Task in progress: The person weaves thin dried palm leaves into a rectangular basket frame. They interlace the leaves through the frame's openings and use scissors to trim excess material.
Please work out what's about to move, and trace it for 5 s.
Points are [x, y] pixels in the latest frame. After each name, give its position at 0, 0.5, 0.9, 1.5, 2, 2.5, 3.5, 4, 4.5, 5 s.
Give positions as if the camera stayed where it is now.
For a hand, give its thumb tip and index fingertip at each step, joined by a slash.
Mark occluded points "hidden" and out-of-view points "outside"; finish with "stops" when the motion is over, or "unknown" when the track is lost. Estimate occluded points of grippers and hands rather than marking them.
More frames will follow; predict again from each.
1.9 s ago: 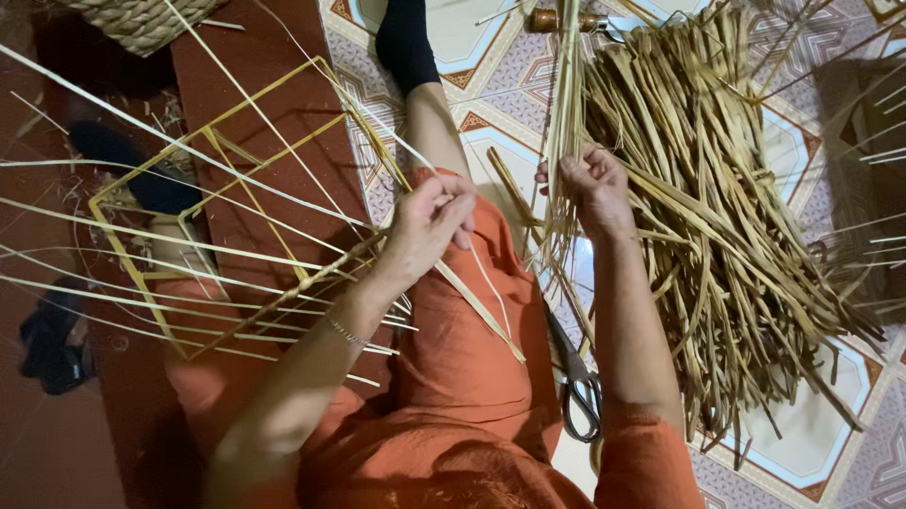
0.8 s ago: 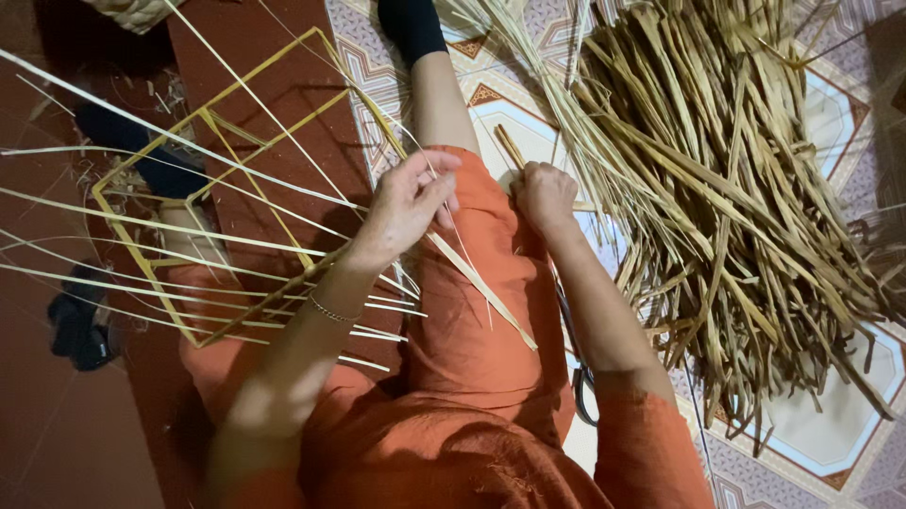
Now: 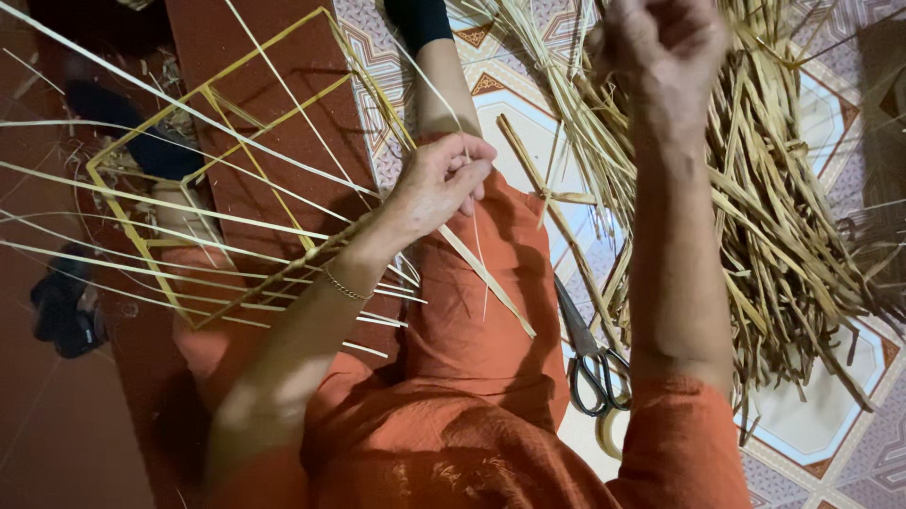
bundle of thin pale strips: [573, 113] [573, 113] [573, 113] [573, 113] [558, 67] [584, 87] [541, 130] [545, 137] [580, 85] [575, 99]
thin pale strip: [473, 205] [460, 177] [456, 167] [455, 184] [457, 166] [459, 146] [416, 72] [419, 76] hidden hidden
slender pale reed: hidden [496, 158] [481, 194] [470, 256] hidden hidden hidden hidden hidden hidden
left hand: [486, 167]/[492, 157] [480, 175]/[482, 167] [478, 185]/[474, 186] [464, 183]/[471, 176] [464, 179]/[471, 178] [472, 158]/[479, 153] [456, 78]/[456, 94] [462, 80]/[457, 93] [360, 2]/outside outside
right hand: outside/[620, 10] [500, 134]/[500, 135] [485, 159]/[485, 157] [527, 137]/[526, 136] [557, 95]/[568, 91] [585, 125]/[603, 117] [560, 155]/[561, 151] [562, 153]/[555, 160] [599, 109]/[592, 117] [571, 126]/[579, 110]

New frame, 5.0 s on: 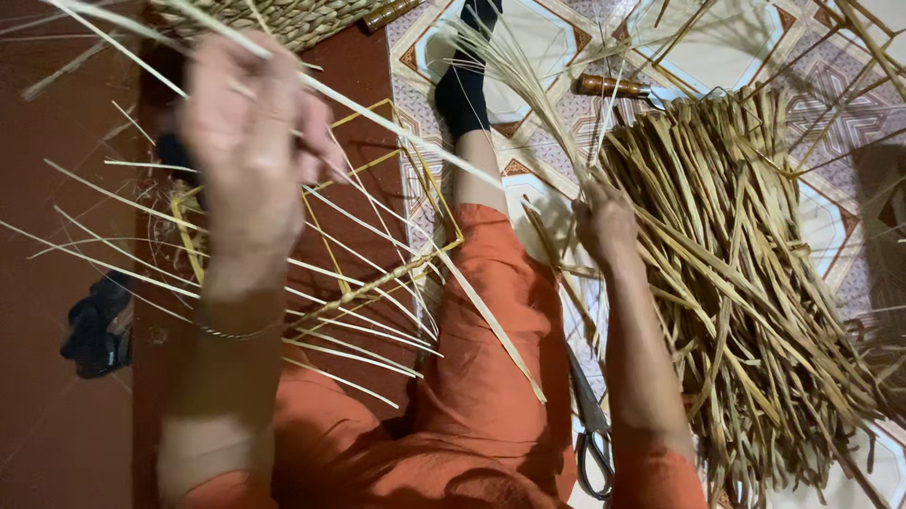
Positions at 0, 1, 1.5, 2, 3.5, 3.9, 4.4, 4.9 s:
bundle of thin pale strips: [583, 177] [506, 176] stops
long pale stake strip: [290, 71] [735, 169] [440, 174] [294, 176] [376, 171] [360, 171] [367, 167] [413, 161]
flat dried palm leaf strip: [494, 325] [494, 325] [472, 294] [453, 267] [491, 289] [457, 215] [401, 162] [412, 192]
left hand: [280, 47]/[288, 58] [548, 216]/[541, 208] [469, 249]/[474, 254] [316, 192]/[319, 177] [436, 239]/[438, 238] [438, 240]/[432, 230] [438, 243]/[445, 238] [448, 241]/[449, 240]
right hand: [581, 198]/[588, 185] [684, 276]/[678, 259] [492, 308]/[478, 297] [472, 288]/[481, 287] [494, 231]/[492, 246] [466, 179]/[464, 192] [443, 179]/[443, 191] [448, 259]/[456, 256]

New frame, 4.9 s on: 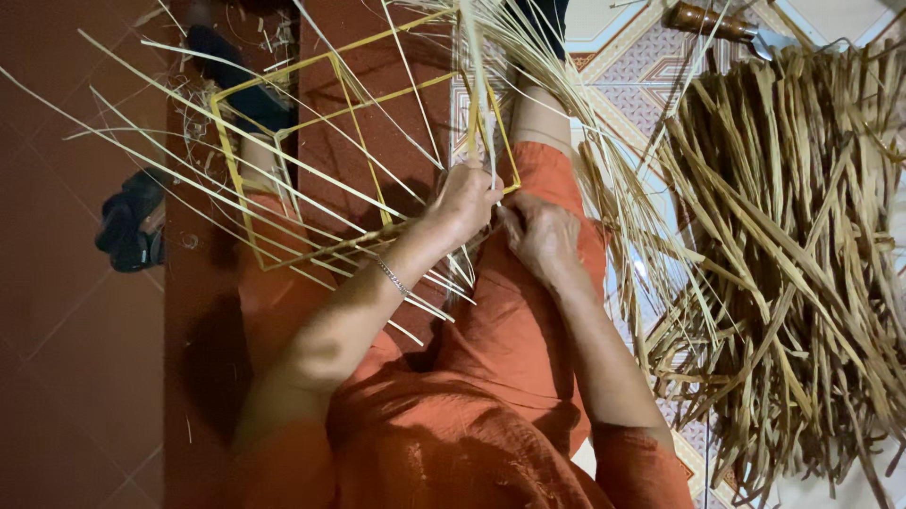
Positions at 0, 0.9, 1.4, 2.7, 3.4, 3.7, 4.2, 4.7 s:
long pale stake strip: [478, 92] [421, 87] [429, 92] [449, 90] [445, 88] [504, 85] [460, 89] [460, 87]
flat dried palm leaf strip: [474, 127] [498, 210] [507, 221] [528, 186] [502, 166] [490, 154] [509, 205] [527, 167]
left hand: [501, 188]/[502, 188] [498, 187]/[494, 170] [496, 184]/[504, 171] [501, 194]/[497, 180] [500, 194]/[497, 179] [489, 204]/[488, 206] [510, 202]/[502, 210] [506, 195]/[497, 179]
right hand: [501, 208]/[508, 206] [495, 209]/[500, 213] [520, 203]/[516, 198] [554, 178]/[548, 180] [523, 115]/[512, 104] [496, 99]/[487, 70] [517, 225]/[528, 205] [556, 165]/[548, 171]

